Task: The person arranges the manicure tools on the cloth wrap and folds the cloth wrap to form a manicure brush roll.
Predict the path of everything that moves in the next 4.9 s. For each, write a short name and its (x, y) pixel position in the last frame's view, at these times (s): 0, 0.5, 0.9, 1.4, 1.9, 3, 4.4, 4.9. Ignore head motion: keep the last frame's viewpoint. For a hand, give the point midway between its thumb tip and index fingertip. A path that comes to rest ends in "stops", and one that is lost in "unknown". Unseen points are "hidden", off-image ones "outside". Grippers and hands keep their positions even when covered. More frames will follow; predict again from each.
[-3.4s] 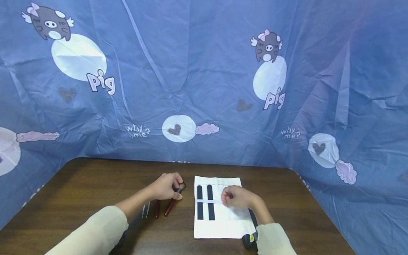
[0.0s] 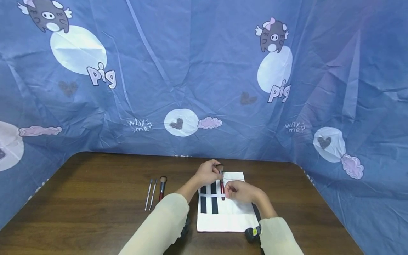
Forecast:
red-handled brush: (222, 183) (222, 188) (222, 189) (222, 190) (223, 196) stops
left hand: (219, 168) (219, 173) (219, 174) (218, 176) (219, 178) (218, 183) (220, 184) (211, 173)

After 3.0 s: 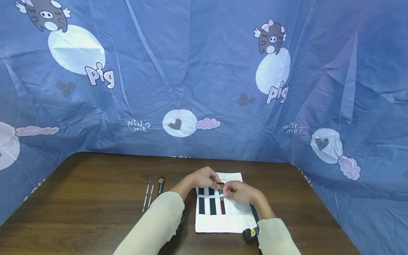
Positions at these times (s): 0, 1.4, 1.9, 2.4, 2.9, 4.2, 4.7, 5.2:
red-handled brush: (159, 192) (159, 192) (159, 192) (159, 192) (159, 192) (168, 197) (173, 194) (187, 186)
left hand: (217, 184) (218, 185) (209, 174) (188, 171) (174, 172) (177, 189) (181, 188) (191, 179)

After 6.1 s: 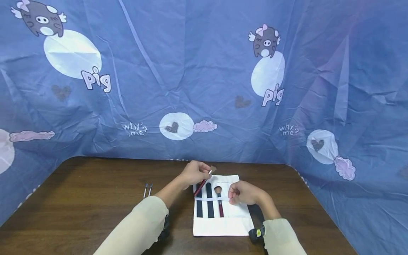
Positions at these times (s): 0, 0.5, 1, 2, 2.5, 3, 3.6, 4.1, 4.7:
red-handled brush: (205, 181) (212, 178) (222, 179) (224, 183) (225, 187) (226, 191) (227, 198) stops
left hand: (209, 172) (212, 167) (218, 164) (220, 169) (222, 173) (223, 176) (223, 180) (223, 184) (223, 187)

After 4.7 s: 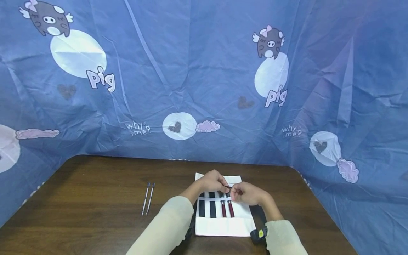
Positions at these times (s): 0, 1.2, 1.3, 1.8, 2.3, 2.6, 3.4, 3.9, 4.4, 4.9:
left hand: (225, 187) (226, 186) (225, 185) (210, 173) (189, 170) (175, 172) (153, 183) (150, 188) stops

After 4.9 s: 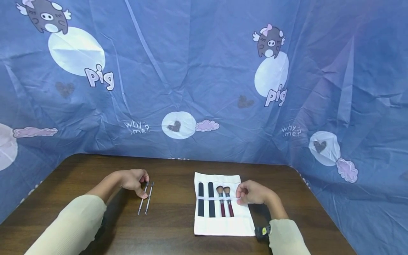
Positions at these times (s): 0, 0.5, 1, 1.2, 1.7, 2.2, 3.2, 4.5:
metal cuticle pusher: (143, 198) (141, 198) (141, 194) (143, 193) (164, 180) (188, 172) (225, 176) (234, 184)
left hand: (148, 187) (146, 185) (147, 181) (149, 179) (166, 167) (186, 160) (220, 163) (231, 174)

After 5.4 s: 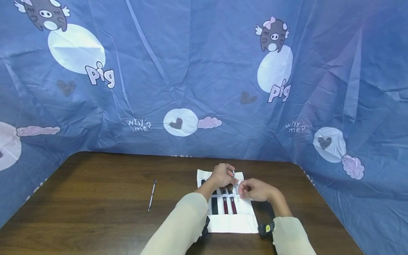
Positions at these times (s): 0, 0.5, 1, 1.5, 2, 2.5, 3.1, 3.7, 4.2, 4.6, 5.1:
metal cuticle pusher: (237, 186) (237, 188) (238, 192) (238, 194) (239, 197) stops
left hand: (233, 173) (233, 174) (232, 176) (233, 178) (233, 181) (234, 183) (232, 184) (223, 174) (199, 168) (177, 170) (157, 180)

